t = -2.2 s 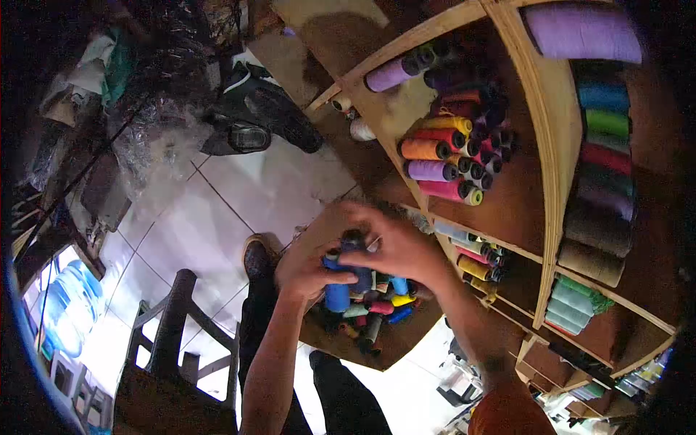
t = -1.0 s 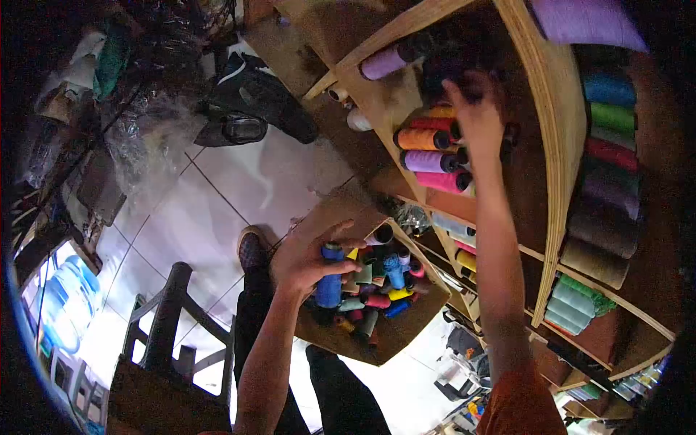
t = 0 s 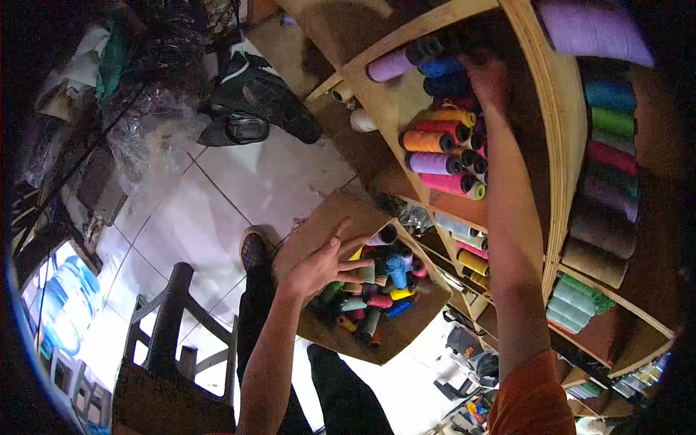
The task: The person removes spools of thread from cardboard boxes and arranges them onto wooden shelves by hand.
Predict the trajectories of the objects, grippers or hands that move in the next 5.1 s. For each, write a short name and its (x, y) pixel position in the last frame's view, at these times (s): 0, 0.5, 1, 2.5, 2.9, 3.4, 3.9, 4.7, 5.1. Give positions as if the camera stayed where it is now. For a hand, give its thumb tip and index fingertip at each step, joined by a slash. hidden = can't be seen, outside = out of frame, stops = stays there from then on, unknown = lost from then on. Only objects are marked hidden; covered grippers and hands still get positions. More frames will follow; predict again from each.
fuzzy light blue thread spool: (396, 272) (396, 272) (396, 272) (424, 309) (457, 292) (443, 80) (436, 76) (432, 71) (432, 71)
yellow thread spool: (356, 254) (356, 254) (356, 254) (367, 251) (377, 311) (374, 304) (384, 277) (385, 269) (386, 268)
pale grey-green thread spool: (367, 271) (367, 271) (367, 271) (385, 277) (368, 337) (371, 339) (376, 320) (374, 311) (373, 312)
orange thread spool: (426, 141) (426, 141) (426, 141) (426, 141) (426, 141) (426, 141) (404, 107) (398, 104) (399, 91)
left hand: (333, 238)/(351, 221) (340, 266)/(357, 251) (357, 292)/(346, 272) (389, 265)/(361, 245) (382, 330)/(367, 300) (387, 331)/(369, 292) (392, 314)/(373, 264) (393, 303)/(377, 253) (393, 303)/(380, 254)
right hand: (461, 56)/(476, 52) (451, 54)/(471, 52) (392, 282)/(402, 271) (427, 315)/(421, 302) (453, 305)/(457, 279) (426, 87)/(447, 77) (417, 77)/(448, 78) (406, 72)/(425, 71) (386, 95)/(403, 97)

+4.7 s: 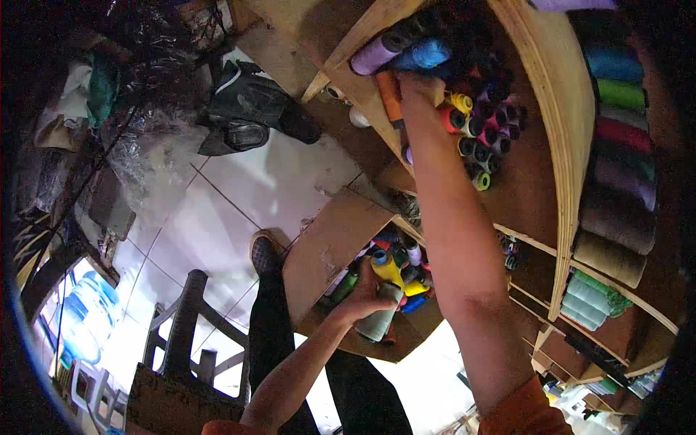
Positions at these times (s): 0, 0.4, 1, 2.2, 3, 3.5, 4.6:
yellow thread spool: (386, 269) (386, 268) (387, 274) (409, 282) (433, 95) (427, 89) hidden
pale grey-green thread spool: (378, 312) (377, 313) (377, 318) (380, 318) (367, 301) (368, 302) (411, 89)
orange thread spool: (389, 96) (385, 83) (428, 133) (417, 133) stops
left hand: (396, 303)/(378, 252) (396, 304)/(382, 254) (398, 313)/(383, 254) (399, 316)/(406, 261) (381, 297)/(381, 242) (384, 297)/(377, 235) (364, 260)/(392, 250)
right hand: (394, 62)/(415, 58) (370, 88)/(390, 89) (433, 143)/(450, 123) (403, 280)/(408, 259) (442, 90)/(456, 76) (432, 85)/(446, 66) (415, 97)/(437, 68)

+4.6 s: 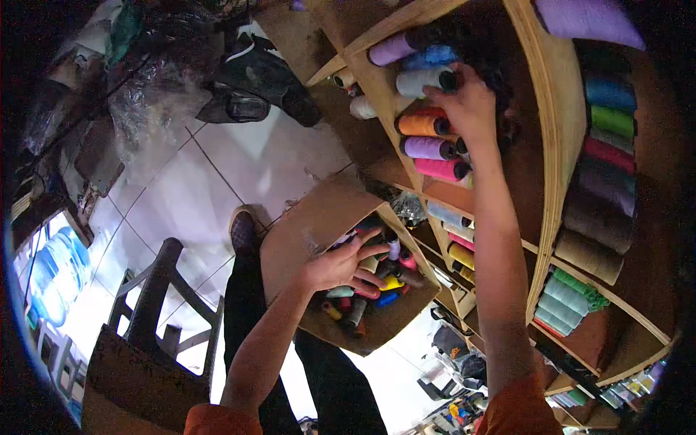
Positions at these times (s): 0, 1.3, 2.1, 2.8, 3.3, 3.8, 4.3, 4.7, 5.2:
pale grey-green thread spool: (424, 83) hidden hidden (417, 69) stops
pink thread spool: (368, 291) (355, 285) (394, 315) (434, 153) (425, 97) stops
light grey thread spool: hidden (348, 295) (365, 315) (316, 247) (265, 233) (297, 229) (394, 114) (381, 71) (389, 69)
dark teal thread spool: hidden hidden hidden (309, 184) (258, 170) (280, 174) (297, 207) (282, 213) (301, 174)
green thread spool with red core: hidden hidden (350, 305) (272, 227) (222, 214) (253, 210) (268, 196) (253, 203) (266, 188)
left hand: (355, 235)/(380, 233) (337, 306)/(333, 284) (353, 312)/(353, 301) (286, 260)/(329, 202) (233, 245)/(276, 190) (269, 232)/(291, 199) (291, 204)/(297, 175) (275, 212)/(280, 185) (285, 206)/(301, 169)
right hand: (426, 90)/(450, 69) (353, 299)/(364, 285) (381, 336)/(391, 309) (443, 150)/(451, 139) (426, 102)/(451, 89) (401, 116)/(423, 107) (395, 132)/(425, 110) (388, 76)/(407, 57) (298, 215)/(316, 182)

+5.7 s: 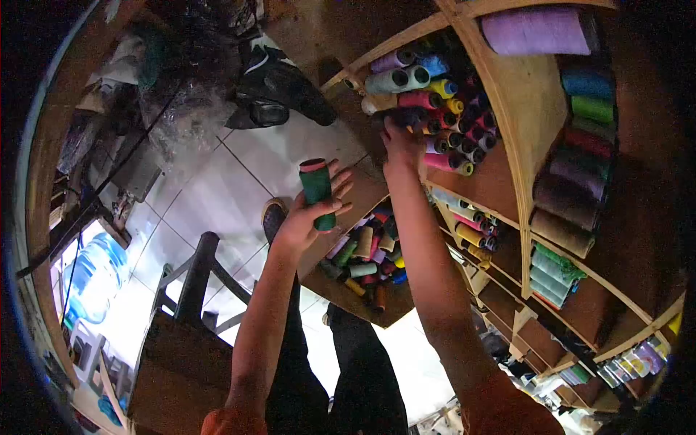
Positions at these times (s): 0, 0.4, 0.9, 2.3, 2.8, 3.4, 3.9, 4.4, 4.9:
dark teal thread spool: (398, 117) (402, 99) stops
green thread spool with red core: (318, 194) (304, 203) (340, 204) (590, 64) hidden hidden hidden hidden hidden
left hand: (338, 207)/(336, 168) (322, 213)/(319, 174) (353, 223)/(341, 188) (461, 261)/(459, 206) unknown
right hand: (388, 115)/(406, 114) (412, 94)/(421, 100) (346, 197)/(354, 172) (602, 59)/(616, 55) unknown

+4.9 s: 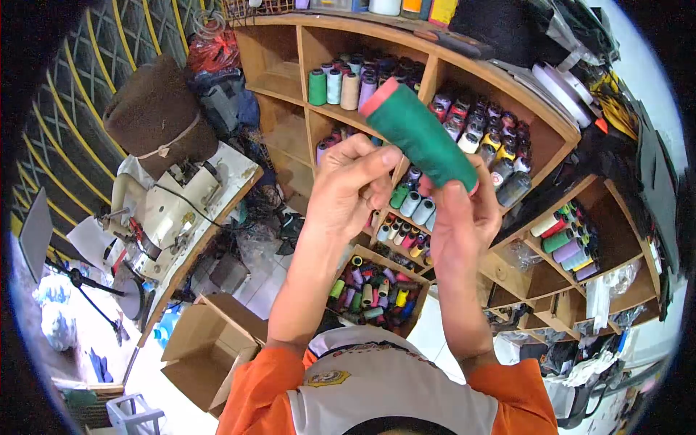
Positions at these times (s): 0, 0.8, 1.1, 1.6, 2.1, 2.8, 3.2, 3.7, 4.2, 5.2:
green thread spool with red core: (420, 136) (347, 183) (336, 151) (365, 132) hidden hidden hidden hidden hidden hidden
royal blue thread spool: (407, 310) (407, 310) (407, 310) (407, 310) (407, 310) (409, 304) (406, 308) (378, 316) (386, 318) (368, 258)
beige thread spool: (367, 296) (367, 296) (367, 296) (367, 296) (367, 296) (368, 286) (370, 292) (369, 294) (372, 305) (337, 251)
grey thread spool: (373, 313) (373, 313) (373, 313) (373, 313) (373, 313) (373, 313) (373, 313) (373, 313) (378, 315) (351, 263)
bright pink thread spool: hidden hidden hidden hidden hidden (380, 317) (380, 317) hidden hidden (366, 262)
left hand: (387, 147)/(381, 157) (318, 184)/(324, 191) (313, 212)/(318, 215) (318, 231)/(321, 233) (330, 258)/(330, 260) (378, 293)/(366, 285) (373, 300)/(365, 289) (375, 302)/(361, 290) (377, 308)/(374, 304) (330, 252)/(344, 245)
right hand: (454, 186)/(456, 152) (376, 183)/(371, 185) (344, 152)/(348, 142) (370, 128)/(374, 118) (346, 146)/(354, 143) (398, 303)/(408, 306) (394, 306)/(399, 312) (379, 315)/(377, 312) (386, 318)/(386, 313) (360, 253)/(362, 253)

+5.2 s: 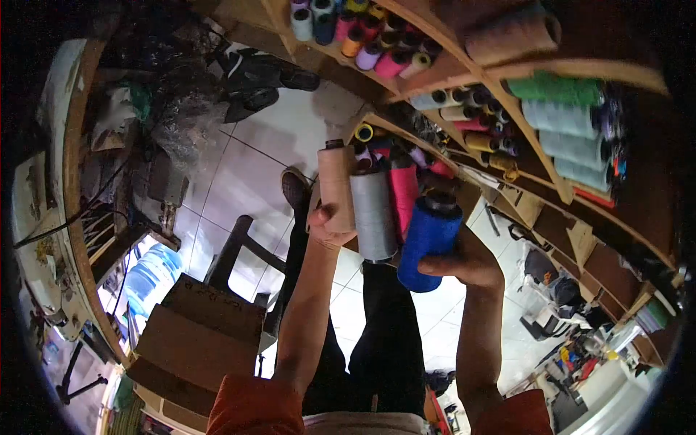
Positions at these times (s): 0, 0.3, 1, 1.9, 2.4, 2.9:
royal blue thread spool: (428, 243) (381, 205) (465, 197) outside hidden hidden
beige thread spool: (336, 189) (294, 168) (300, 152) (209, 112) (178, 107) (183, 111)
grey thread spool: (373, 214) (340, 195) (351, 186) (268, 148) (234, 144) (236, 147)
bright pink thread spool: (403, 196) (379, 176) (411, 162) (343, 117) (307, 105) (306, 112)
left hand: (319, 214)/(352, 161) (264, 195)/(314, 143) (259, 193)/(312, 127) (186, 176)/(229, 88) (158, 174)/(204, 82) (161, 166)/(210, 81)
right hand: (421, 266)/(412, 219) (384, 231)/(372, 180) (500, 230)/(455, 141) unknown

